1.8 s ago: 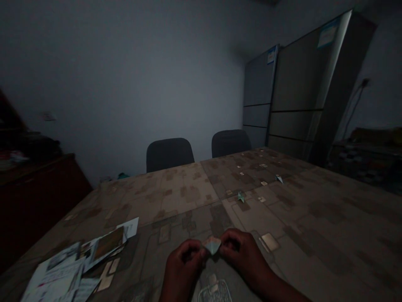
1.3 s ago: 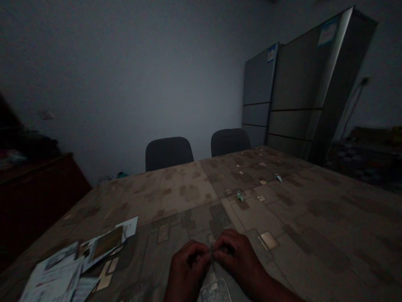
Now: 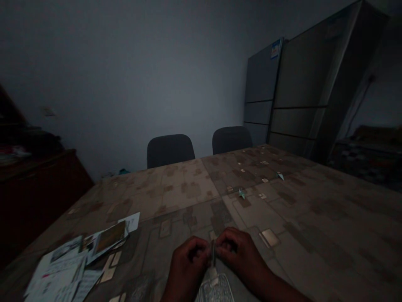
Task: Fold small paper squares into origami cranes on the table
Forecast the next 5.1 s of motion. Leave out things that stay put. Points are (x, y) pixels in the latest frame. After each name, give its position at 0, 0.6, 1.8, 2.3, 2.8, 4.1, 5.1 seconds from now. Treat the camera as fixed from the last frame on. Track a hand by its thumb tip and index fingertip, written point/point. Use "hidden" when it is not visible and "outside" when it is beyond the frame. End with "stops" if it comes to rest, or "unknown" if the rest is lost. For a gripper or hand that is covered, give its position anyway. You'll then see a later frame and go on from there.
small folded origami paper: (213, 251) (213, 254) (213, 253) (213, 240) (212, 251) (212, 241) (213, 240)
left hand: (211, 251)/(209, 255) (213, 253)/(212, 258) (212, 254)/(212, 258) (205, 243)/(202, 246) (212, 252)/(210, 257) (205, 244)/(203, 249) (204, 243)/(202, 248)
right hand: (219, 251)/(217, 252) (218, 252)/(217, 254) (219, 253)/(217, 255) (223, 245)/(222, 247) (218, 252)/(217, 254) (224, 243)/(220, 245) (222, 244)/(220, 245)

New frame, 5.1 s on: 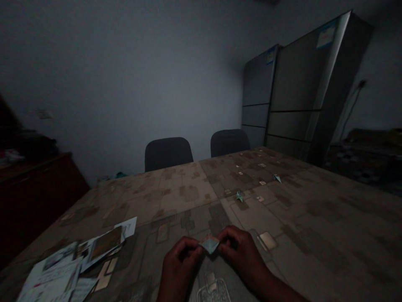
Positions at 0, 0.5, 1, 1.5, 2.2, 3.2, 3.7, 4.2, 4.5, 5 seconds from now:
small folded origami paper: (210, 244) (210, 245) (213, 243) (212, 243) (211, 244) (211, 245) (211, 249) (211, 254) (211, 253) (210, 249)
left hand: (202, 248)/(200, 252) (203, 248)/(200, 252) (203, 248)/(203, 254) (203, 247)/(202, 253) (204, 247)/(202, 251) (205, 247)/(202, 252) (207, 250)/(205, 254) (209, 251)/(207, 256) (209, 250)/(207, 255) (210, 250)/(210, 253)

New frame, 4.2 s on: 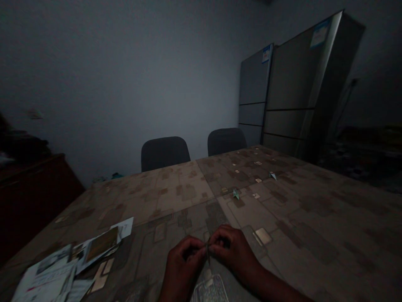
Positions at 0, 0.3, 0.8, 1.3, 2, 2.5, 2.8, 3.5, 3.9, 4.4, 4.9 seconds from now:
small folded origami paper: (208, 251) (208, 250) (207, 246) (208, 245) (208, 245) (208, 246) (208, 246) (206, 246) (206, 241) stops
left hand: (206, 249)/(204, 253) (206, 248)/(204, 253) (206, 248)/(207, 251) (208, 247)/(207, 247) (208, 248)/(206, 247) (208, 246)/(207, 246) (208, 247)/(207, 247) (203, 242)/(199, 242) (206, 247)/(201, 236) stops
right hand: (213, 250)/(210, 250) (213, 249)/(210, 250) (214, 248)/(213, 248) (212, 242)/(214, 239) (213, 243)/(214, 237) (213, 244)/(214, 239) (213, 244)/(214, 239) (213, 250)/(209, 239) (212, 248)/(212, 242) (213, 249)/(212, 243) (213, 249)/(211, 239)

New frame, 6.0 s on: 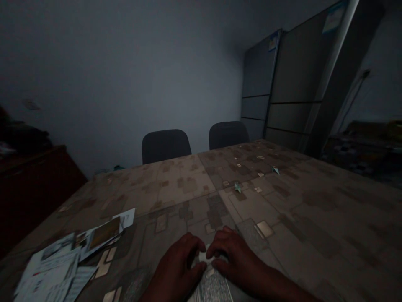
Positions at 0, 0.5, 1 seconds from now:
left hand: (199, 265)/(205, 255) (204, 264)/(207, 261) (202, 257)/(206, 247)
right hand: (218, 263)/(208, 261) (223, 259)/(213, 257) (220, 252)/(215, 247)

